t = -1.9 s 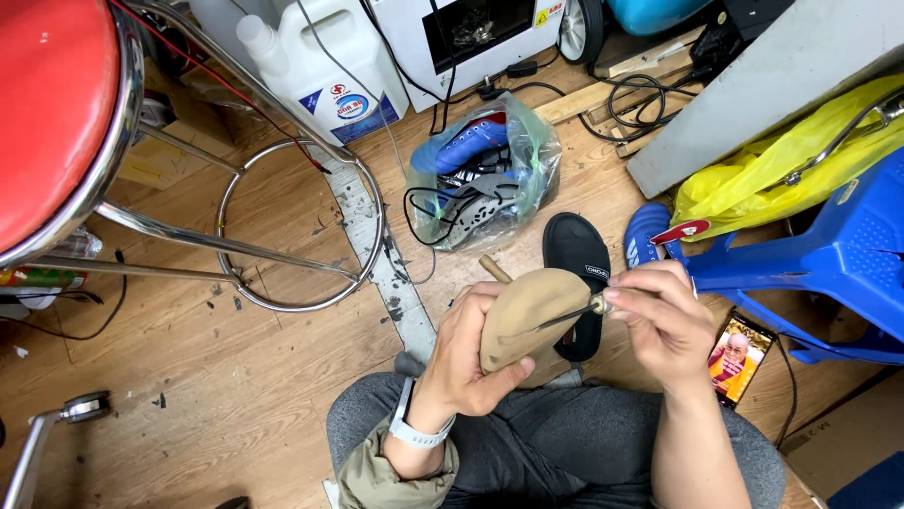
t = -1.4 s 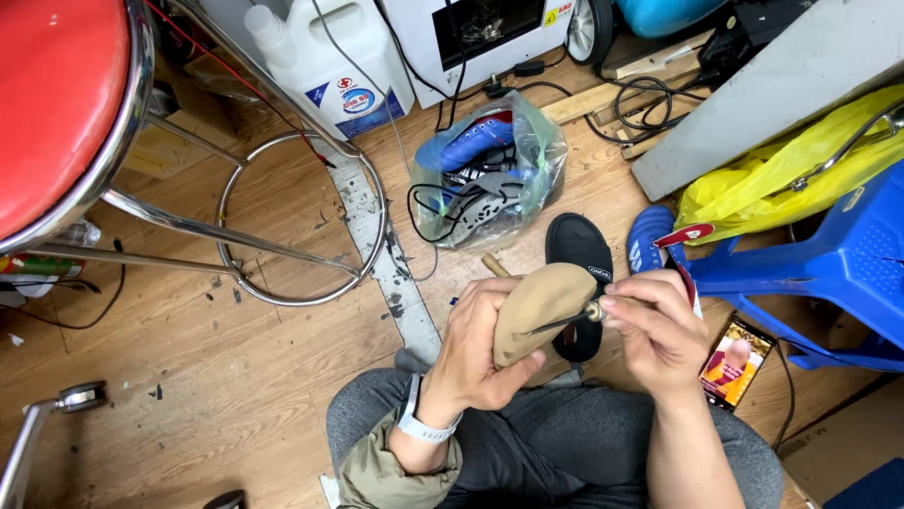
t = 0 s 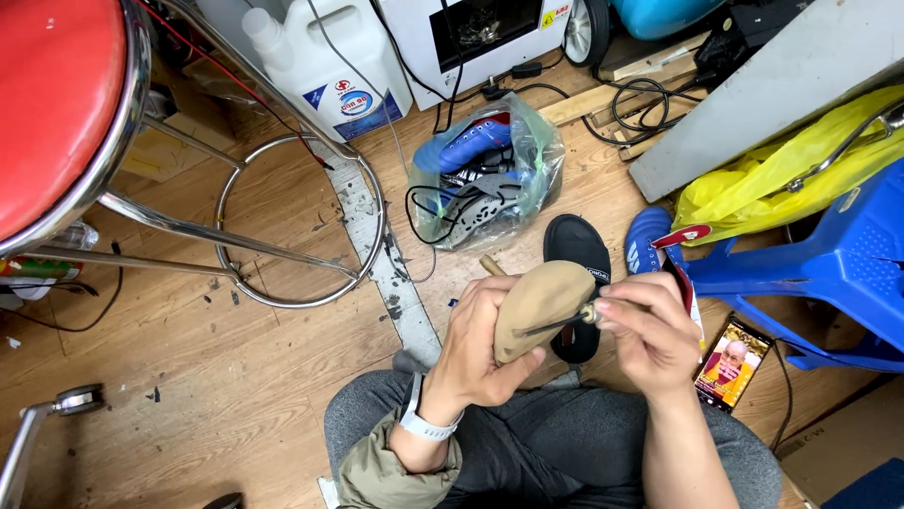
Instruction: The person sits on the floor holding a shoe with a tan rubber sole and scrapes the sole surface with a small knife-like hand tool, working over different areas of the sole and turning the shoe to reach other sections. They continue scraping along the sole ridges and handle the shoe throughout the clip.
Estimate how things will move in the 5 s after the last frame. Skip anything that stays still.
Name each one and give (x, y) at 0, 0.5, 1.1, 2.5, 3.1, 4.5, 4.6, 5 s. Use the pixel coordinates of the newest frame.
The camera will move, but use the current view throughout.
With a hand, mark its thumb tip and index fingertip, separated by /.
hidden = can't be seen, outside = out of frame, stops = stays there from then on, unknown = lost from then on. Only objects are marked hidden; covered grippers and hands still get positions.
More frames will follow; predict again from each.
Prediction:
wooden-handled metal scraping tool: (585, 314) (599, 302) (618, 293) (597, 314) (598, 313) (593, 314) (601, 306) (589, 317)
right hand: (599, 310)/(590, 306) (611, 301)/(606, 295) (629, 293)/(626, 285) (607, 306)/(605, 306) (609, 306)/(609, 308) (601, 306)/(601, 309) (610, 303)/(613, 304) (596, 311)/(600, 315)

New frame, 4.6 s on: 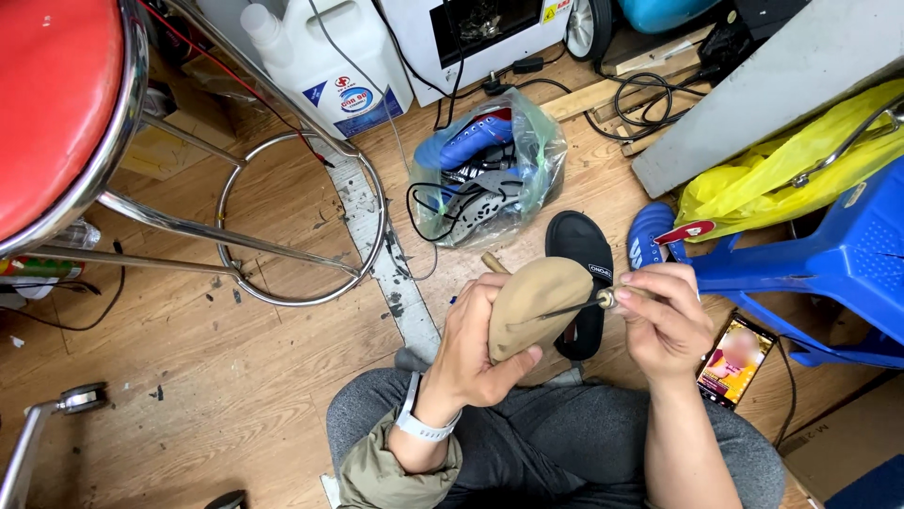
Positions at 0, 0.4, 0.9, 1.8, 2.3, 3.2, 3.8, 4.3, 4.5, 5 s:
shoe with tan rubber sole: (538, 308) (541, 312) (538, 312) (532, 327) (527, 327) (525, 331) (528, 338) (526, 338) (532, 339) (535, 340)
wooden-handled metal scraping tool: (602, 298) (589, 310) (599, 303) (619, 293) (635, 284) (643, 279) (638, 287) (642, 285) (638, 289) (628, 293)
left hand: (544, 350)/(517, 315) (547, 354)/(516, 318) (544, 352)/(516, 316) (533, 354)/(509, 315) (525, 353)/(499, 310) (520, 353)/(494, 311) (515, 360)/(494, 312) (513, 363)/(493, 311) (521, 362)/(500, 314) (523, 365)/(501, 316)
right hand: (611, 296)/(614, 296) (596, 304)/(600, 308) (610, 297)/(613, 300) (626, 287)/(629, 288) (643, 280)/(646, 281) (655, 271)/(656, 275) (643, 282)/(648, 280) (647, 284)/(653, 280) (643, 284)/(646, 283) (636, 288)/(639, 287)

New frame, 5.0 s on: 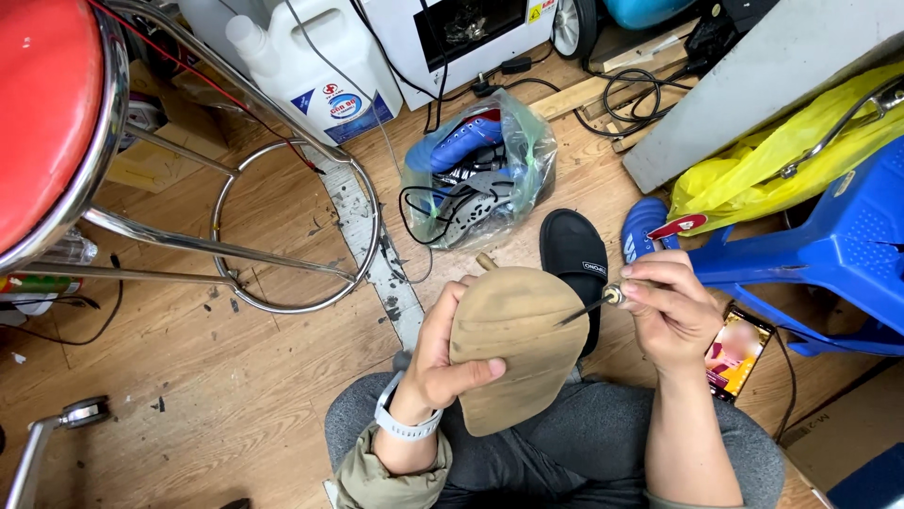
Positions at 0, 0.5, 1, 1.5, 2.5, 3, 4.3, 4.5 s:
shoe with tan rubber sole: (517, 345) (506, 339) (511, 334) (510, 334) (518, 332) (515, 331) (529, 318) (520, 314)
wooden-handled metal scraping tool: (610, 296) (617, 286) (604, 292) (610, 286) (596, 297) (607, 289) (583, 305) (591, 298)
left hand: (505, 370)/(483, 322) (497, 366)/(474, 319) (508, 361)/(482, 320) (508, 360)/(482, 318) (519, 361)/(493, 320) (516, 360)/(489, 321) (528, 356)/(503, 322) (525, 355)/(497, 321)
right hand: (617, 291)/(620, 289) (623, 284)/(626, 280) (612, 286)/(615, 287) (618, 283)/(619, 281) (603, 291)/(606, 292) (616, 285)/(619, 284) (595, 296)/(597, 296) (599, 292)/(600, 295)

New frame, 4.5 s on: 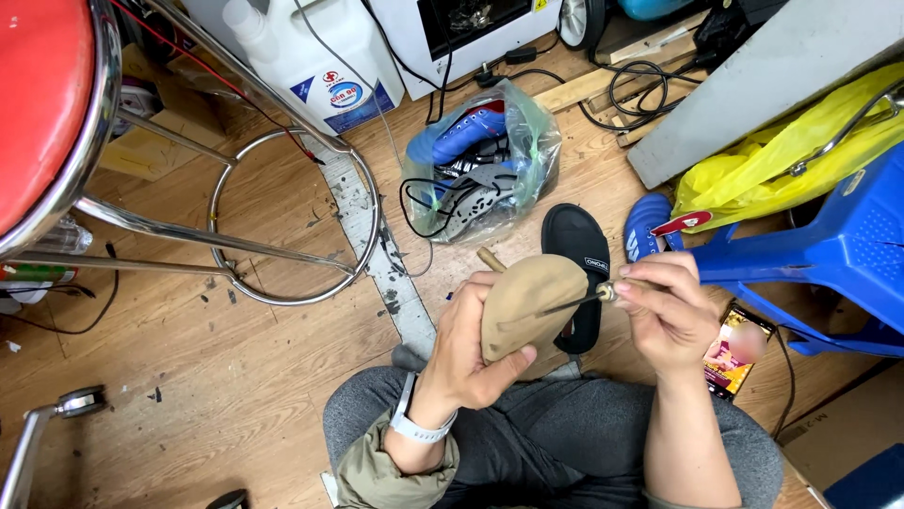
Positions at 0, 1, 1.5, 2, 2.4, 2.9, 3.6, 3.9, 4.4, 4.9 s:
wooden-handled metal scraping tool: (602, 293) (590, 301) (580, 305) (578, 307) (583, 300) (587, 296) (594, 293) (594, 296) (587, 300) (579, 306)
right hand: (610, 287)/(611, 290) (599, 293)/(601, 296) (587, 298)/(589, 298) (585, 299)/(587, 299) (592, 293)/(594, 294) (594, 291)/(596, 291) (602, 290)/(603, 287) (601, 292)/(603, 290) (596, 295)/(597, 296) (587, 298)/(589, 298)

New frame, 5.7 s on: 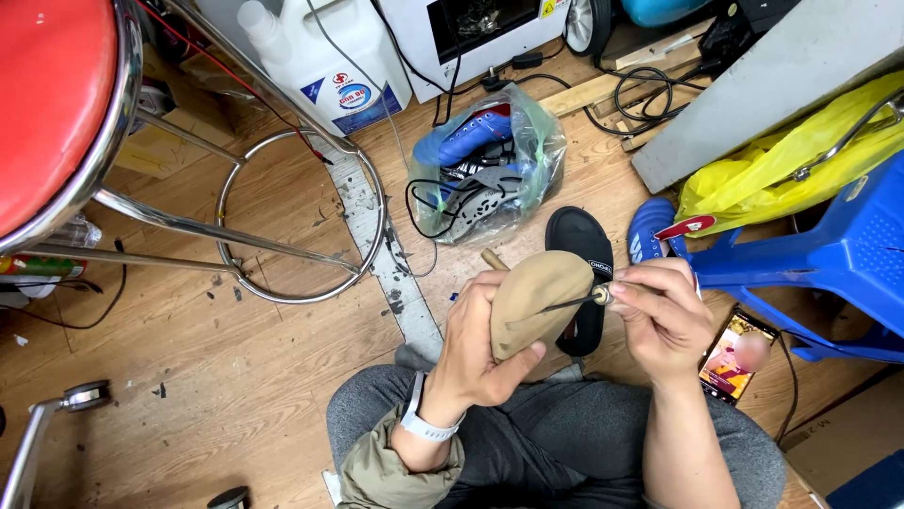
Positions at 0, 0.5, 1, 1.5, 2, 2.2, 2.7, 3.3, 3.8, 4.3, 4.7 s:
shoe with tan rubber sole: (540, 304) (539, 304) (538, 307) (542, 308) (538, 310) (536, 311) (515, 328) (528, 335) stops
wooden-handled metal scraping tool: (597, 294) (602, 291) (592, 297) (582, 308) (600, 297) (611, 289) (659, 287) (643, 289) (609, 299) (631, 289) (632, 291)
left hand: (546, 341)/(515, 308) (546, 343)/(515, 311) (544, 345)/(516, 313) (547, 344)/(519, 312) (545, 347)/(513, 314) (542, 352)/(511, 315) (501, 354)/(486, 303) (523, 360)/(498, 316) (535, 361)/(510, 317) (521, 363)/(508, 308) (532, 360)/(505, 318)
right hand: (607, 293)/(608, 290) (611, 291)/(612, 286) (601, 293)/(602, 291) (589, 301)/(591, 301) (610, 295)/(611, 293) (620, 286)/(621, 284) (662, 289)/(677, 277) (655, 284)/(653, 282) (623, 295)/(619, 292) (639, 293)/(645, 280) (648, 286)/(643, 286)

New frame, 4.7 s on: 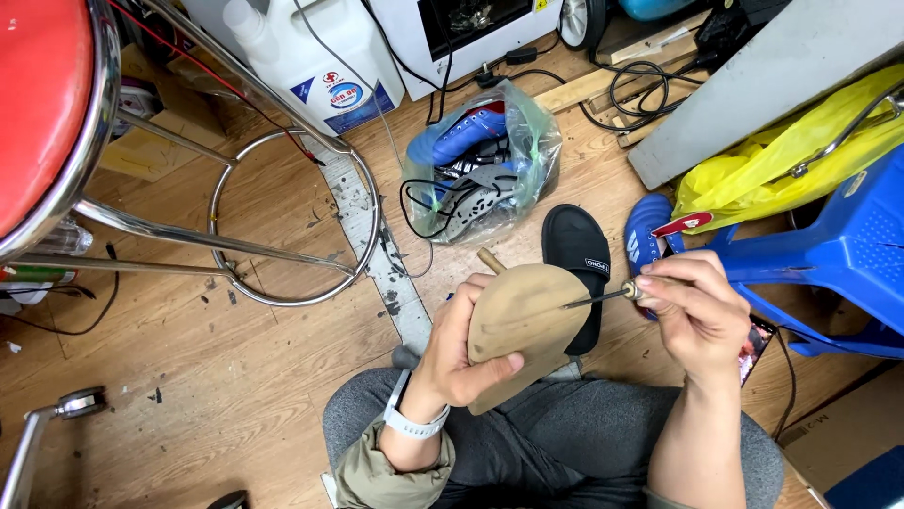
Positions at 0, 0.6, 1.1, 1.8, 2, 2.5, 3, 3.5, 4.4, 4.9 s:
shoe with tan rubber sole: (525, 332) (522, 331) (507, 453) outside outside outside outside outside outside outside
wooden-handled metal scraping tool: (626, 290) (623, 288) (687, 345) outside outside outside outside outside outside outside
left hand: (526, 360)/(499, 318) (516, 362)/(502, 307) (476, 420)/(481, 350) outside/(449, 470) outside/(435, 471) outside/(449, 455) outside/(455, 450) outside/(463, 451) outside/(472, 456) outside/(497, 469)
right hand: (641, 285)/(636, 284) (631, 292)/(635, 278) (675, 357)/(696, 321) outside outside outside outside outside outside outside/(562, 505)

